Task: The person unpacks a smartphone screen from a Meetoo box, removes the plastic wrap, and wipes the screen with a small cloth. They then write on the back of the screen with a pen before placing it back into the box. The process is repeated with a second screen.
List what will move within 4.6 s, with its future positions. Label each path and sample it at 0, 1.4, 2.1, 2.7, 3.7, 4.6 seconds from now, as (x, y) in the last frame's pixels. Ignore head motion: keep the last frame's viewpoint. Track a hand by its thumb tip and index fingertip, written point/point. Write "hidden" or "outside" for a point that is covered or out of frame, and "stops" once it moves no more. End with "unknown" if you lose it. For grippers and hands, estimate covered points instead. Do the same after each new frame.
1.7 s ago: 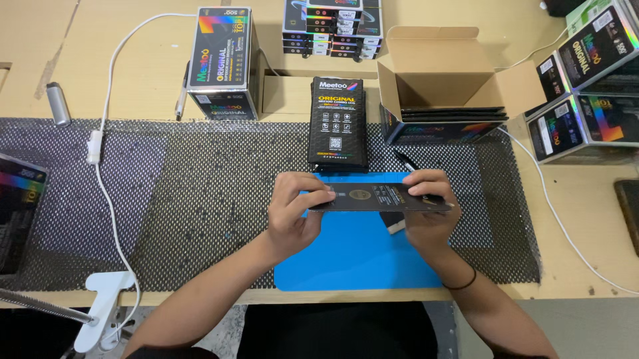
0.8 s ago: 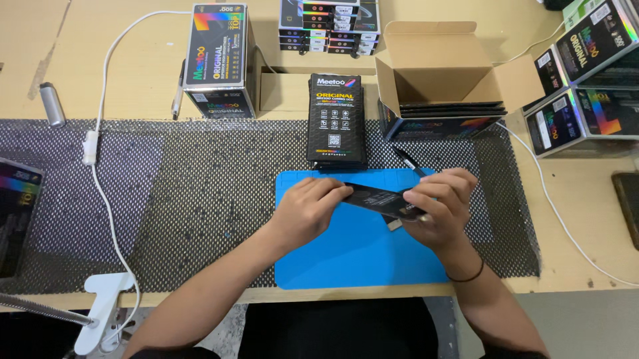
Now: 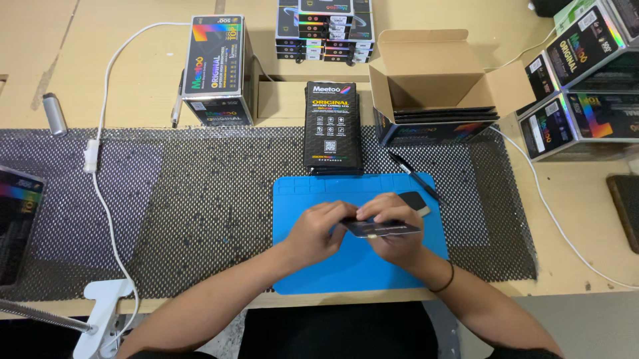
phone screen with flex cable: (377, 226) (366, 221) (338, 184) (355, 192) (355, 191) (363, 189)
left hand: (349, 224)/(364, 221) (359, 241)/(350, 215) (317, 188)/(299, 183) (318, 187)/(318, 191) (319, 191)/(317, 195) (339, 201)/(313, 163)
right hand: (369, 241)/(377, 231) (357, 222)/(369, 222) (361, 206)/(374, 186) (397, 192)/(405, 197) (381, 195)/(388, 168) (390, 195)/(395, 191)

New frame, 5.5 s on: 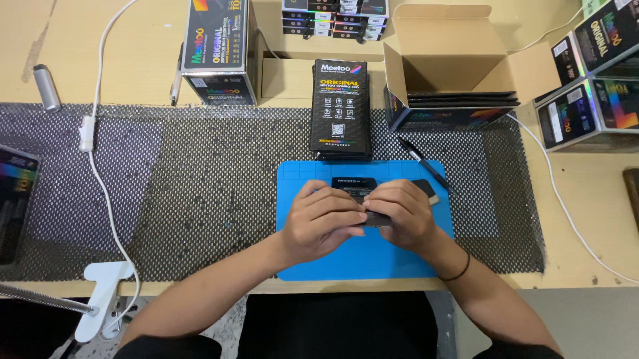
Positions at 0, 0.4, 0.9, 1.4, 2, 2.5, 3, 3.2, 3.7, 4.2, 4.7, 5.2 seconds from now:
phone screen with flex cable: (357, 199) (360, 201) (361, 199) (347, 191) (364, 154) (381, 200) (361, 199) (346, 188) (349, 198) stops
black pen: (424, 164) (424, 164) (424, 164) (424, 164) (424, 164) (424, 164) (424, 164) (438, 160) (456, 176) (419, 187) (413, 193) (397, 189)
left hand: (370, 238)/(369, 223) (368, 225)/(367, 218) (367, 222)/(368, 219) (330, 197)/(337, 195) (314, 158)/(311, 160) (376, 242)/(376, 216) (347, 193)/(360, 187) (333, 183)/(333, 161) (352, 202)/(348, 189) (359, 204)/(349, 184) (357, 205)/(348, 182) (355, 206)/(345, 180)
right hand: (371, 224)/(364, 210) (373, 213)/(363, 207) (371, 209)/(362, 209) (362, 205)/(371, 179) (421, 161)/(415, 147) (411, 157)/(409, 152) (420, 162)/(421, 148) (430, 183)/(435, 167) (410, 181)/(424, 187) (358, 198)/(366, 194) (358, 185)/(373, 200) (356, 185)/(371, 200)

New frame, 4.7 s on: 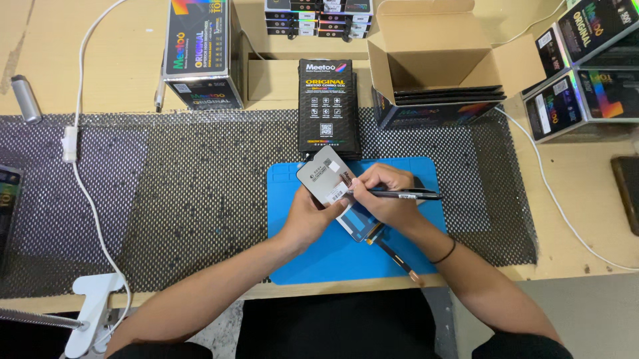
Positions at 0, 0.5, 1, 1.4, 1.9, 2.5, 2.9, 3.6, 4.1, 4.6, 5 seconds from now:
phone screen with flex cable: (339, 193) (338, 194) (338, 194) (338, 193) (339, 194) (340, 194) (339, 194) (344, 190) (369, 197) (391, 194) (399, 177)
black pen: (397, 193) (392, 194) (392, 192) (392, 192) (393, 193) (393, 196) (395, 194) (377, 155) (386, 163) (394, 171) (401, 177)
black Meetoo bubble pouch: (327, 107) (327, 107) (327, 107) (327, 107) (327, 107) (327, 107) (327, 107) (327, 107) (327, 107) (325, 144) (328, 144)
left hand: (349, 205)/(339, 182) (347, 205)/(336, 180) (345, 204)/(337, 180) (345, 205)/(338, 179) (345, 205)/(336, 177) (345, 205)/(337, 178) (345, 204)/(335, 176) (347, 200)/(336, 166) (342, 193)/(337, 159) (333, 178)/(313, 141) (334, 201)/(317, 158)
right hand: (349, 185)/(365, 199) (347, 184)/(363, 199) (346, 184)/(362, 198) (347, 184)/(363, 198) (351, 182)/(365, 199) (352, 182)/(366, 200) (353, 182)/(367, 199) (381, 168)/(396, 156) (389, 166)/(382, 142) (405, 156)/(398, 130) (425, 146)/(425, 120)

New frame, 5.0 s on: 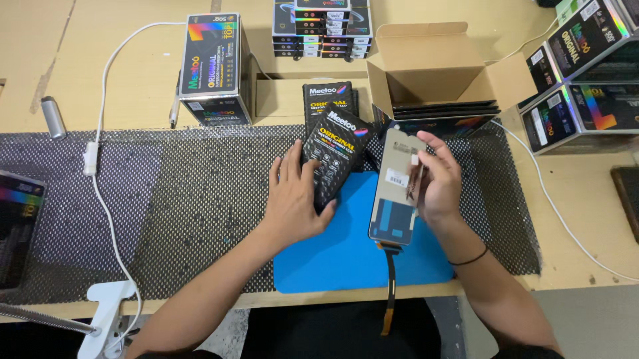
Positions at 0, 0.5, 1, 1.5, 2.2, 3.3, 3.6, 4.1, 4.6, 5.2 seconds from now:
phone screen with flex cable: (398, 187) (429, 139) (447, 130) (412, 143) hidden hidden hidden hidden hidden hidden
black Meetoo bubble pouch: (330, 158) (339, 168) (362, 185) (360, 181) (386, 182) hidden hidden hidden hidden hidden
black Meetoo bubble pouch: (326, 102) (326, 102) (326, 102) (326, 102) (326, 102) (326, 102) (326, 102) (343, 126) (367, 163) (370, 168)
left hand: (336, 211)/(320, 170) (343, 217)/(320, 164) (349, 231)/(342, 169) (348, 221)/(338, 166) (367, 194)/(378, 170) (390, 136)/(387, 127) (315, 152)/(311, 152) (317, 154)/(315, 149) (315, 170)/(330, 158) (337, 207)/(338, 157)
right hand: (422, 158)/(422, 134) (479, 142)/(491, 124) (500, 140)/(515, 120) (451, 152)/(463, 133) (430, 185)/(467, 155) (394, 242)/(383, 246) (369, 232)/(361, 232) (368, 213)/(361, 217) (423, 168)/(424, 142) (421, 160)/(405, 154)

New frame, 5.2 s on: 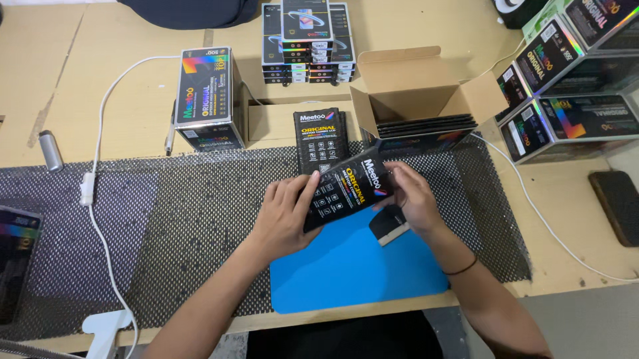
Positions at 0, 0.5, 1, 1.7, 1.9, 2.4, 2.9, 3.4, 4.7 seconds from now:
phone screen with flex cable: hidden (396, 163) (405, 148) (357, 211) (359, 217) (358, 214) (362, 218) (321, 181) (317, 171)
black Meetoo bubble pouch: (344, 189) (330, 178) (310, 159) (314, 141) stops
clear printed protective film: hidden (396, 163) (405, 148) (357, 211) (359, 217) (358, 214) (363, 215) (334, 193) (371, 215)
left hand: (323, 226)/(319, 179) (301, 204)/(318, 191) (291, 196)/(290, 167) (318, 207)/(325, 182) (356, 258)/(353, 218) (357, 261)/(358, 225) (353, 270)/(356, 235) (335, 228)/(318, 197) (321, 231)/(298, 193)
right hand: (400, 177)/(386, 173) (415, 163)/(400, 174) (457, 152)/(432, 165) (386, 187)/(390, 216) (377, 186)/(376, 204) (380, 177)/(378, 173) (388, 179)/(391, 179) (362, 202)/(367, 206) (427, 198)/(428, 200)

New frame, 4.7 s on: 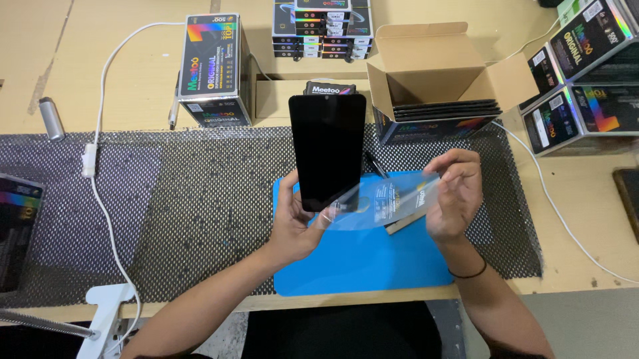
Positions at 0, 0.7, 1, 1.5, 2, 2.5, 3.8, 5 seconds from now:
phone screen with flex cable: (329, 153) (333, 149) (334, 148) (336, 150) (341, 154) (339, 153) (349, 163) (349, 163)
left hand: (330, 216)/(307, 174) (339, 220)/(307, 165) (334, 218)/(305, 163) (339, 218)/(313, 164) (336, 218)/(314, 172) (337, 217)/(315, 173) (341, 230)/(329, 180) (339, 227)/(327, 179)
right hand: (446, 187)/(447, 189) (449, 182)/(451, 184) (449, 180)/(451, 182) (449, 181)/(449, 182) (449, 181)/(449, 183) (444, 183)/(447, 185) (433, 189)/(436, 192) (433, 188)/(437, 192)

